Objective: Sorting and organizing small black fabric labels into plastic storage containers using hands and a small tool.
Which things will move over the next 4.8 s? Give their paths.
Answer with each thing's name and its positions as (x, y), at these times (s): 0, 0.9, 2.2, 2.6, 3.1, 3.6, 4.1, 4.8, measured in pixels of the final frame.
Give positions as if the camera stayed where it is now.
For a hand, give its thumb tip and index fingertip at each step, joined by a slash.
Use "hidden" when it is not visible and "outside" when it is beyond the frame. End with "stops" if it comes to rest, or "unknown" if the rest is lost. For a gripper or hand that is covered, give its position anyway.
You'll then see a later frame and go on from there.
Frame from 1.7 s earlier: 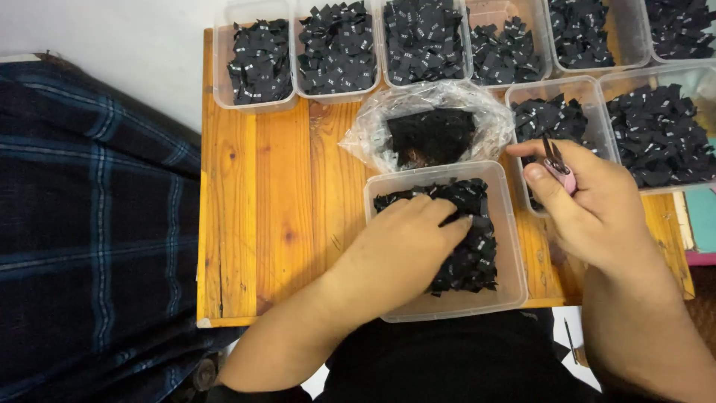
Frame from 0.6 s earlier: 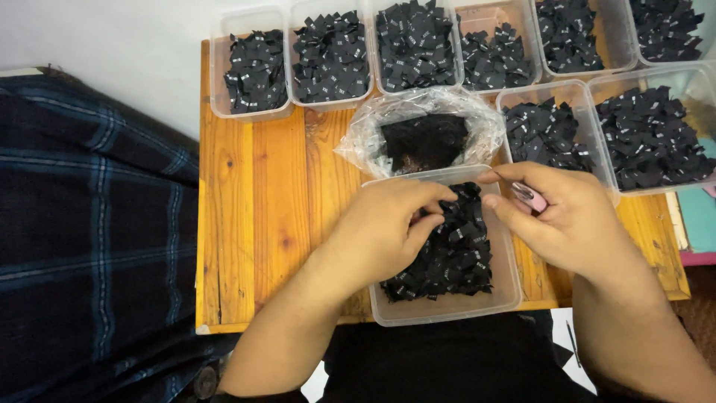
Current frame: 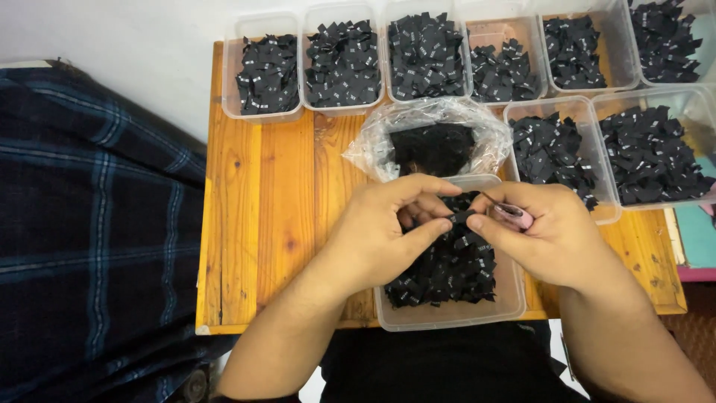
pink thread snips: (509, 213) (514, 204) (516, 193) (487, 192) (465, 202) (465, 204) (469, 196) (466, 203)
small black fabric label: (460, 217) (465, 209) (462, 198) (441, 184) (444, 189) stops
left hand: (448, 226)/(460, 197) (465, 219)/(467, 206) (458, 207)/(457, 203) (436, 190)/(438, 187) (441, 198)/(444, 192) (442, 198)/(446, 195) (440, 189)/(444, 181) (445, 192)/(448, 188)
right hand: (475, 222)/(477, 217) (474, 213)/(476, 216) (474, 200)/(474, 202) (488, 200)/(458, 201) (473, 217)/(452, 204) (474, 214)/(459, 213) (481, 197)/(465, 219) (476, 205)/(464, 220)

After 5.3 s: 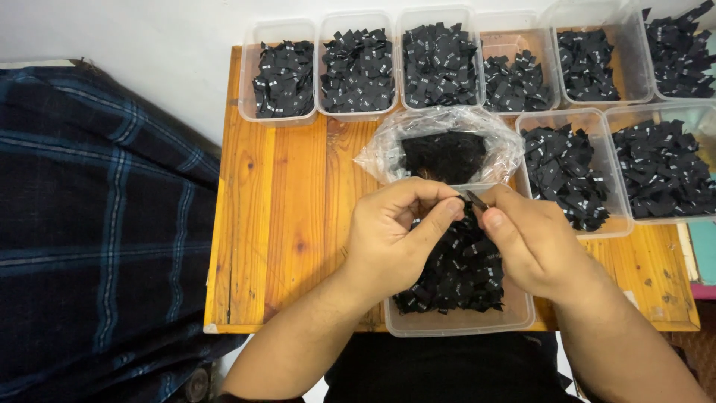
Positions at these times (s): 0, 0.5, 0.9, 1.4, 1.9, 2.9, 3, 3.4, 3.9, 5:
pink thread snips: (482, 206) (479, 211) (476, 210) (473, 199) (492, 185) (517, 203) (518, 201) (517, 198) (517, 198) (480, 210)
small black fabric label: (462, 198) (463, 201) (460, 201) (459, 193) (442, 182) (460, 194) (461, 195) (468, 200) (468, 198) (459, 204)
left hand: (457, 200)/(462, 196) (458, 204)/(461, 203) (458, 203)/(461, 202) (454, 194)/(460, 190) (441, 187)/(443, 180) (457, 203)/(447, 194) (460, 205)/(450, 196) (467, 206)/(466, 189) (461, 203)/(463, 198) (456, 204)/(459, 201)
right hand: (495, 200)/(481, 227) (489, 214)/(481, 231) (484, 214)/(482, 232) (487, 202)/(480, 217) (486, 195)/(486, 165) (484, 205)/(478, 196) (483, 205)/(478, 194) (481, 201)/(482, 200) (482, 197)/(482, 194) (482, 208)/(468, 212)

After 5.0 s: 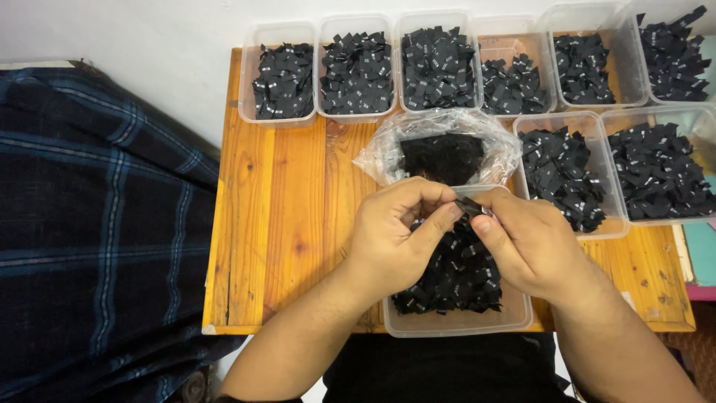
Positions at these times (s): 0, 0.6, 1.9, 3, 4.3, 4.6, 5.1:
pink thread snips: (479, 210) (485, 205) (476, 209) (515, 196) (532, 191) (542, 188) (563, 174)
small black fabric label: (458, 204) (461, 198) (460, 202) (447, 190) (454, 194) hidden hidden
left hand: (455, 204)/(457, 201) (454, 204)/(458, 196) (456, 205)/(458, 200) (442, 197)/(454, 181) (436, 194)/(440, 192) (362, 96)/(363, 108) (440, 212)/(456, 208)
right hand: (480, 208)/(467, 212) (489, 205)/(472, 215) (483, 210)/(473, 227) (483, 204)/(481, 192) (504, 196)/(500, 166) (512, 191)/(511, 166) (533, 174)/(525, 158)

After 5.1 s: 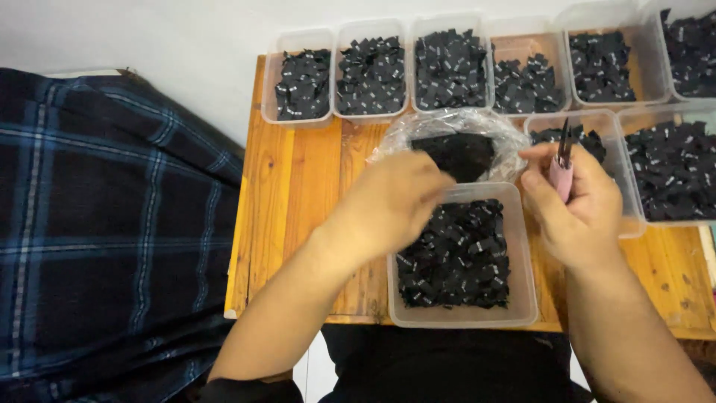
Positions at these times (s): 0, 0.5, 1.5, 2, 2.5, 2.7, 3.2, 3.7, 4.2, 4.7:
pink thread snips: (562, 166) (582, 166) (506, 194) (493, 199) (489, 202) stops
small black fabric label: hidden hidden (447, 172) (456, 180) (457, 184) (456, 184) (457, 187) (456, 186) (456, 188) (459, 192)
left hand: (440, 203)/(456, 199) (422, 221)/(435, 236) (449, 183)/(448, 168) (452, 185)/(456, 182) (453, 191)/(456, 189) (453, 190)/(453, 189) (455, 194)/(456, 194) (455, 193)/(455, 192) (455, 194)/(455, 193) (458, 198)/(457, 199)
right hand: (533, 166)/(524, 150) (566, 166)/(553, 147) (504, 202)/(494, 175) (493, 213)/(486, 191) (491, 211)/(479, 194) (491, 212)/(480, 196) (491, 212)/(478, 199) (491, 212)/(478, 198) (494, 210)/(482, 202) (491, 212)/(482, 202)

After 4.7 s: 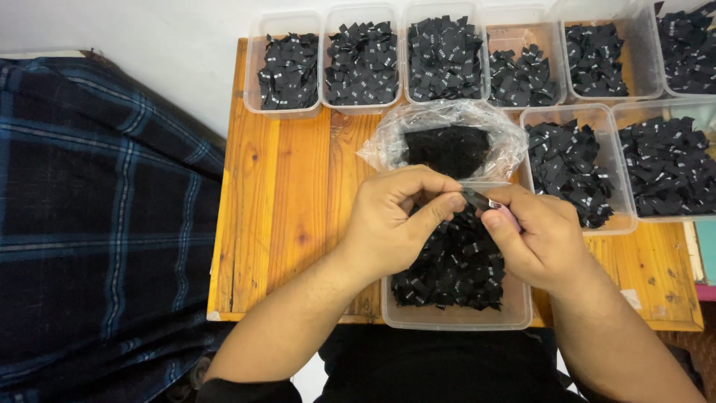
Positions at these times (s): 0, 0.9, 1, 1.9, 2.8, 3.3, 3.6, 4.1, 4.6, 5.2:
pink thread snips: (489, 204) (489, 203) (489, 203) (488, 206) (489, 207) (491, 207) (499, 192) (518, 195) (562, 200) outside
small black fabric label: (463, 193) (461, 191) (461, 191) (460, 198) (461, 197) (461, 195) (464, 193) (473, 203) (556, 202) (651, 202)
left hand: (462, 199)/(460, 200) (458, 198)/(459, 198) (459, 199)/(459, 197) (460, 203)/(462, 205) (458, 203)/(459, 205) (460, 202)/(458, 204) (456, 196)/(463, 190) (465, 210)/(471, 162) (473, 239)/(477, 234) (428, 254)/(444, 268)
right hand: (492, 212)/(482, 201) (490, 211)/(481, 209) (491, 212)/(481, 206) (488, 215)/(477, 208) (489, 215)/(479, 211) (487, 211)/(479, 209) (502, 201)/(490, 186) (486, 201)/(485, 196) (519, 199)/(521, 205) (689, 203)/(684, 214)

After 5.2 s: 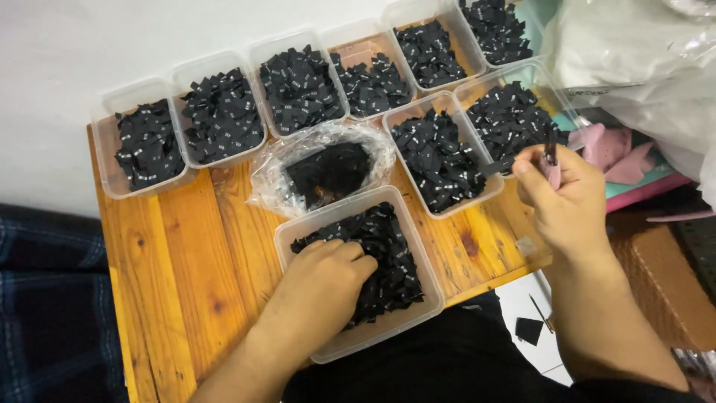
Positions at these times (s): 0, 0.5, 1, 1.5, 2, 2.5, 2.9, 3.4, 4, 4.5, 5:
pink thread snips: (550, 163) (513, 175) (378, 203) (374, 199) (374, 192) (371, 187) (340, 205) (334, 211) (335, 207) (374, 195) (452, 170)
small black fabric label: hidden hidden (340, 222) (317, 207) (331, 207) (328, 204) (289, 206) (285, 211) (290, 208) (337, 218) (403, 190)
left hand: (336, 280)/(356, 287) (383, 253)/(389, 233) (334, 230)/(331, 207) (317, 210)/(308, 204) (328, 214)/(323, 203) (323, 208)/(322, 200) (286, 209)/(298, 210) (288, 214)/(297, 211) (290, 212)/(296, 209) (340, 231)/(323, 196) (337, 270)/(356, 263)
right hand: (520, 160)/(521, 170) (473, 190)/(475, 190) (356, 213)/(349, 203) (349, 216)/(346, 204) (347, 205)/(343, 199) (342, 197)/(341, 193) (348, 213)/(339, 212) (337, 215)/(331, 216) (339, 210)/(338, 215) (347, 210)/(345, 210) (423, 180)/(420, 181)

